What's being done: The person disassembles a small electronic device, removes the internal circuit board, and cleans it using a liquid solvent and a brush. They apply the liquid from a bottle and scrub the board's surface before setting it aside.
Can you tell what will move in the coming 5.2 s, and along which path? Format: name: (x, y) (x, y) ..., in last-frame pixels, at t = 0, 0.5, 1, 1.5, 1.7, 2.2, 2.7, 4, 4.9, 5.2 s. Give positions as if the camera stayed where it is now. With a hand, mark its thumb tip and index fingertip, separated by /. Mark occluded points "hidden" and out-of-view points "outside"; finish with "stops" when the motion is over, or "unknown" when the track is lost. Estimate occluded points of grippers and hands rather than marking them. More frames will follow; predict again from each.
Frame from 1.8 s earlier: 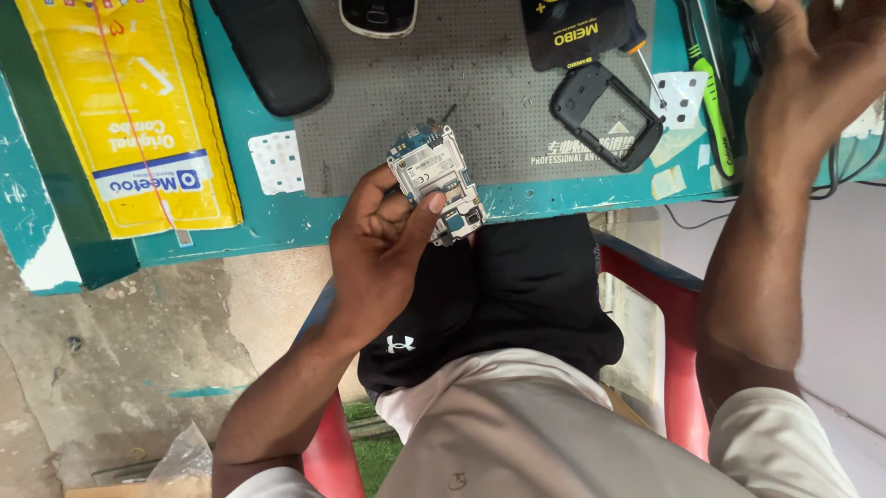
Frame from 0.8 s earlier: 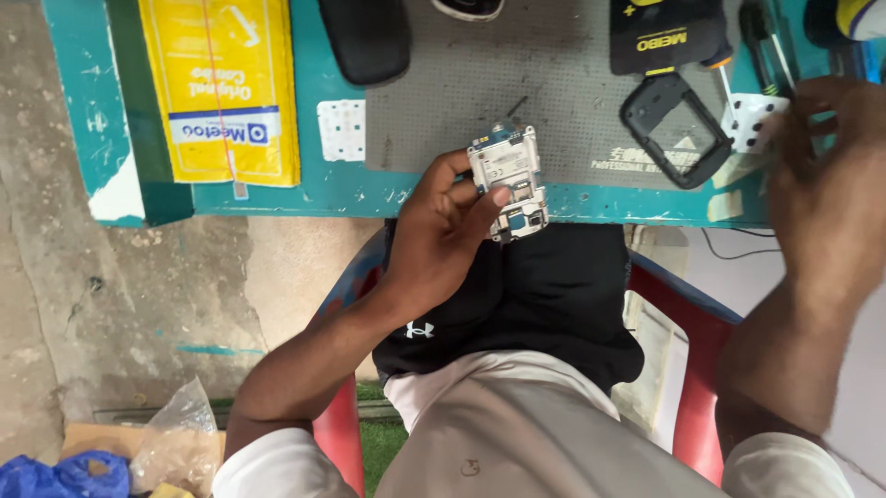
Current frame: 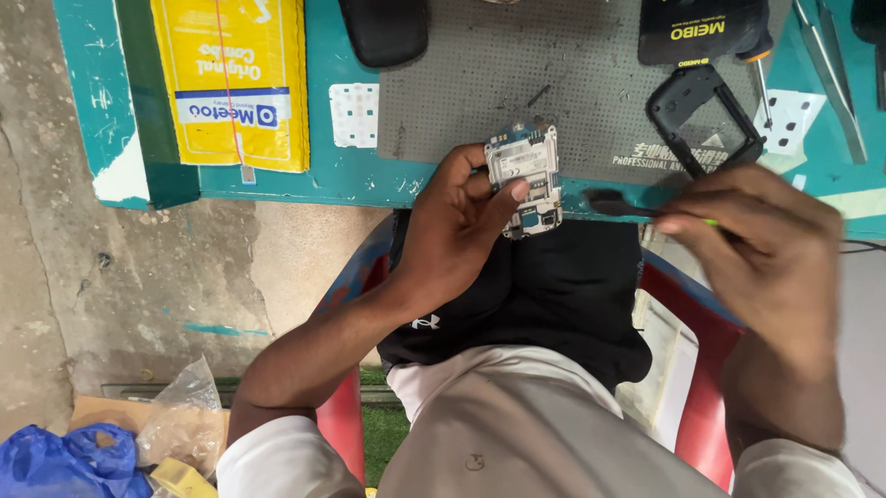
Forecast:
phone circuit board: (525, 181) (526, 193) (530, 206) (531, 210) (534, 211) (532, 212) (523, 202) (531, 202) stops
green and black toothbrush: (699, 220) (664, 199) (664, 205) (657, 205) (660, 202) (656, 209) (875, 145) (815, 216) stops
dark solvent bottle: hidden hidden hidden hidden hidden hidden hidden (735, 129) (707, 135) (704, 135)
left hand: (518, 188)/(518, 158) (523, 196)/(524, 164) (527, 202)/(532, 184) (524, 207)/(534, 182) (527, 208)/(538, 184) (527, 206)/(538, 182) (521, 202)/(529, 173) (524, 195)/(533, 171) stops
right hand: (670, 220)/(681, 206) (602, 211)/(602, 186) (590, 212)/(584, 193) (595, 209)/(594, 197) (604, 203)/(598, 191) (603, 214)/(592, 211) (822, 153)/(838, 127) (689, 177)/(712, 139) (682, 181)/(648, 161) (677, 178)/(643, 165)

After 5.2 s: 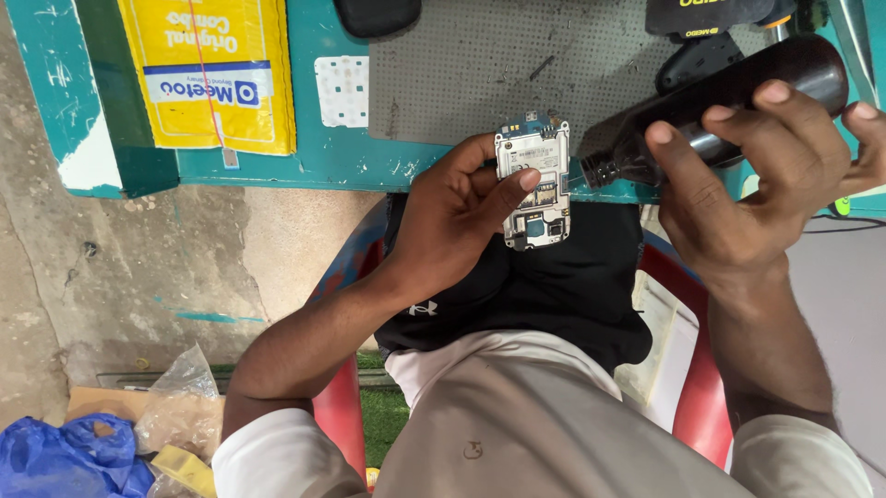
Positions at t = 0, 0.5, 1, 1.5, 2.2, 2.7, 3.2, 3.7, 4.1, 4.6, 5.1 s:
green and black toothbrush: (839, 202) (839, 202) (839, 202) (839, 202) (839, 202) (821, 95) (750, 214) (642, 240) (621, 244) (621, 247) (632, 241)
dark solvent bottle: (721, 113) (720, 114) (782, 103) hidden hidden hidden hidden hidden hidden hidden hidden
left hand: (529, 179)/(537, 153) (528, 180)/(537, 152) (524, 181)/(530, 156) (514, 184)/(521, 156) (518, 184)/(525, 153) (515, 178)/(520, 150) (530, 177)/(534, 151) (523, 177)/(522, 148) (520, 176)/(523, 146) (510, 173)/(520, 145) (521, 184)/(532, 151)
right hand: (689, 160)/(654, 146) (681, 159)/(653, 145) (740, 145)/(792, 93) outside outside (799, 110)/(823, 80) (732, 215)/(753, 169) (610, 208)/(608, 178) (583, 210)/(579, 181) (590, 221)/(584, 190) (592, 215)/(590, 185)

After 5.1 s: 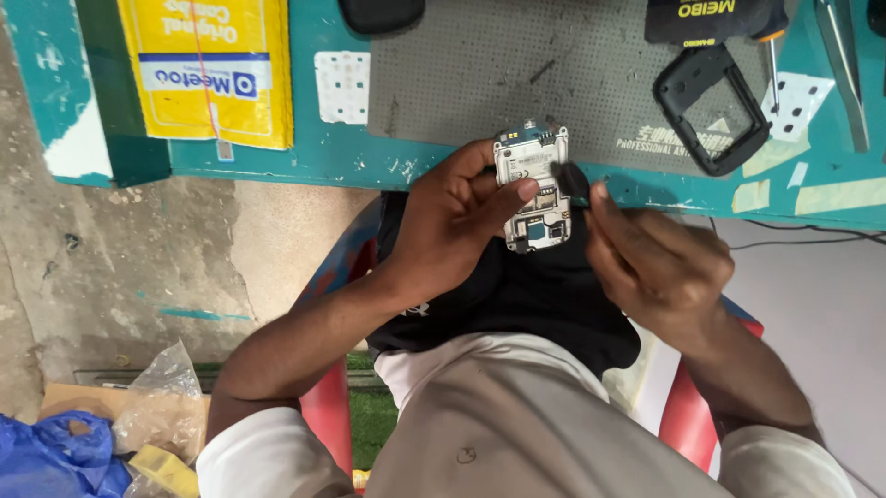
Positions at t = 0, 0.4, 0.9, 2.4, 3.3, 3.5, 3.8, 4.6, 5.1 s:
phone circuit board: (534, 188) (527, 179) (522, 178) (533, 201) (535, 198) (543, 208) (544, 212) (543, 207) (541, 203)
green and black toothbrush: (637, 246) (632, 244) (687, 253) (650, 219) (656, 199) (656, 202) (657, 211) (657, 203) (646, 210)
left hand: (527, 186)/(539, 155) (518, 176)/(528, 148) (514, 177)/(524, 146) (528, 195)/(540, 165) (531, 197)/(540, 168) (540, 206)/(552, 173) (538, 211)/(550, 178) (534, 203)/(547, 181) (531, 200)/(545, 173)
right hand: (595, 219)/(595, 189) (595, 217)/(596, 190) (641, 211)/(649, 191) (616, 217)/(604, 210) (585, 228)/(593, 203) (578, 223)/(598, 200) (583, 220)/(609, 208) (582, 227)/(606, 217) (577, 229)/(611, 217)

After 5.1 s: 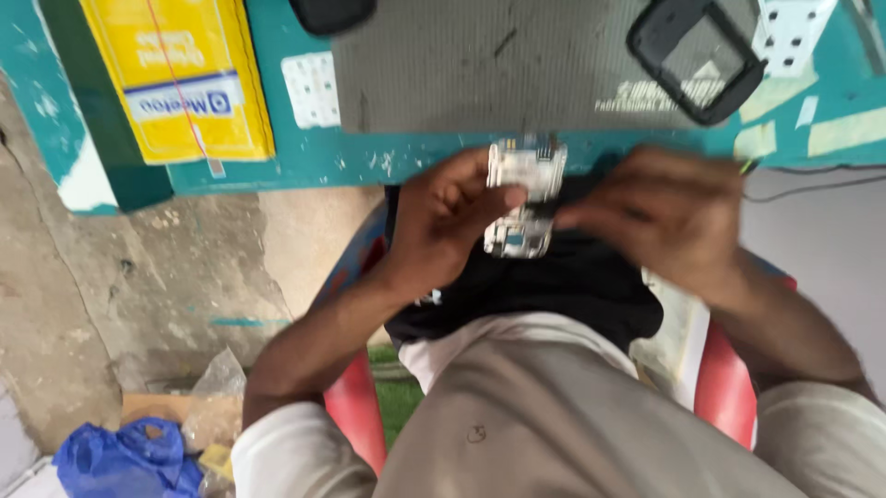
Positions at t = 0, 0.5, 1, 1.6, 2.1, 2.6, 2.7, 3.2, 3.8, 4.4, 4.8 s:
green and black toothbrush: (644, 190) (643, 194) (648, 199) (655, 202) (683, 182) (681, 180) (685, 183) (683, 183) (682, 187) (676, 189) (683, 187)
right hand: (565, 218)/(597, 203) (567, 205)/(592, 192) (570, 207)/(598, 192) (578, 213)/(600, 201) (576, 204)/(618, 191) (572, 217)/(616, 201) (576, 199)/(613, 186) (586, 195)/(616, 183) (584, 197)/(609, 183) (587, 200)/(604, 187) (590, 193)/(616, 182)

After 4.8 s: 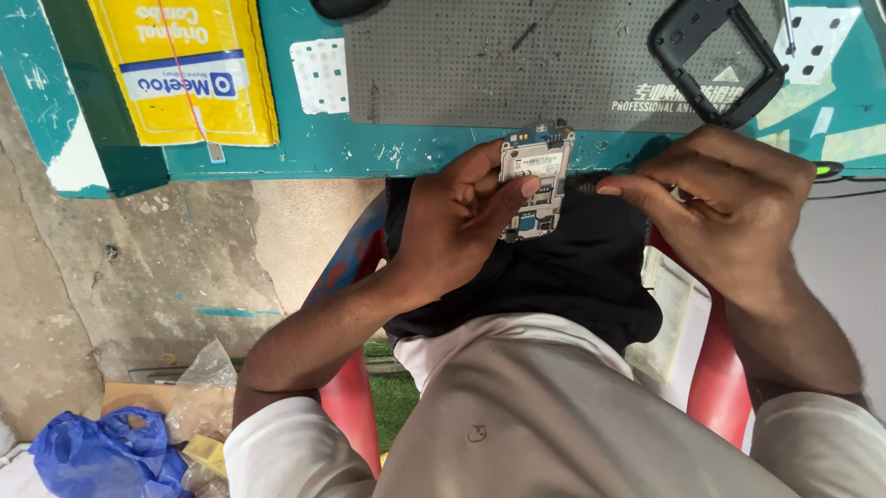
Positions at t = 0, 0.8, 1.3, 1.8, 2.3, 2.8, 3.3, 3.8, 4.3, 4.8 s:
phone circuit board: (534, 183) (536, 184) (539, 185) (544, 194) (551, 210) (551, 202) (531, 173) (544, 182) (560, 211) (563, 218)
green and black toothbrush: (703, 177) (696, 178) (698, 177) (675, 189) (686, 205) (684, 208) (647, 207) (635, 211) (711, 161) (681, 158)
left hand: (529, 188)/(535, 153) (532, 189)/(539, 151) (533, 190)/(540, 155) (536, 192)/(552, 159) (536, 201)/(559, 164) (538, 204)/(554, 153) (523, 184)/(517, 132) (536, 193)/(529, 146) (550, 221)/(555, 162) (556, 230)/(565, 179)
right hand: (604, 181)/(632, 170) (604, 182)/(629, 172) (602, 185)/(624, 173) (601, 192)/(626, 179) (622, 196)/(631, 198) (638, 198)/(648, 195) (621, 188)/(623, 173) (606, 193)/(617, 177) (590, 241)/(614, 225) (589, 252)/(621, 223)

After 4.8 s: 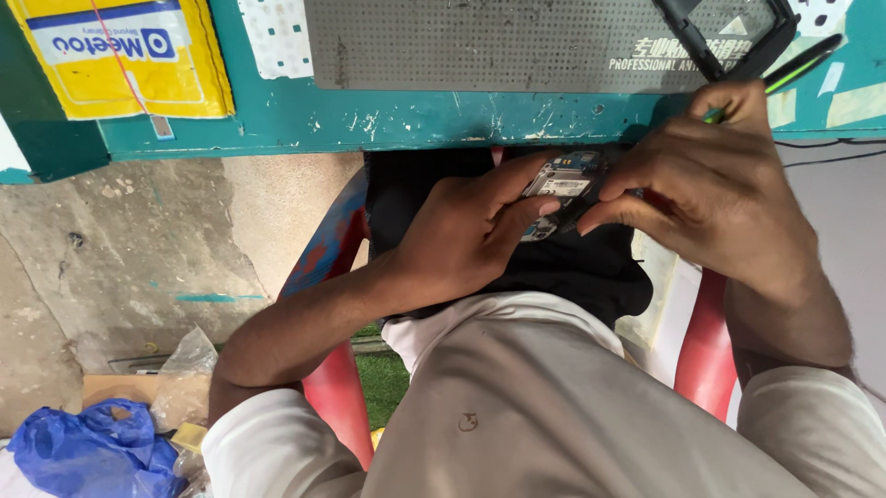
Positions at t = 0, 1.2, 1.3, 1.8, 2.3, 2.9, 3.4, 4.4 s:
phone circuit board: (559, 194) (521, 166) (515, 156) (542, 166) (537, 167) (557, 199) (535, 199) (526, 229)
green and black toothbrush: (706, 122) outside outside outside stops
dark solvent bottle: hidden hidden hidden hidden hidden (773, 129) (803, 93) (784, 118)
left hand: (551, 207)/(560, 151) (516, 170)/(533, 126) (509, 158)/(523, 106) (535, 170)/(545, 131) (535, 169)/(541, 115) (526, 203)/(550, 177) (531, 216)/(550, 168) (525, 225)/(562, 175)
right hand: (586, 230)/(622, 198) (830, 91)/outside (871, 59)/outside outside unknown

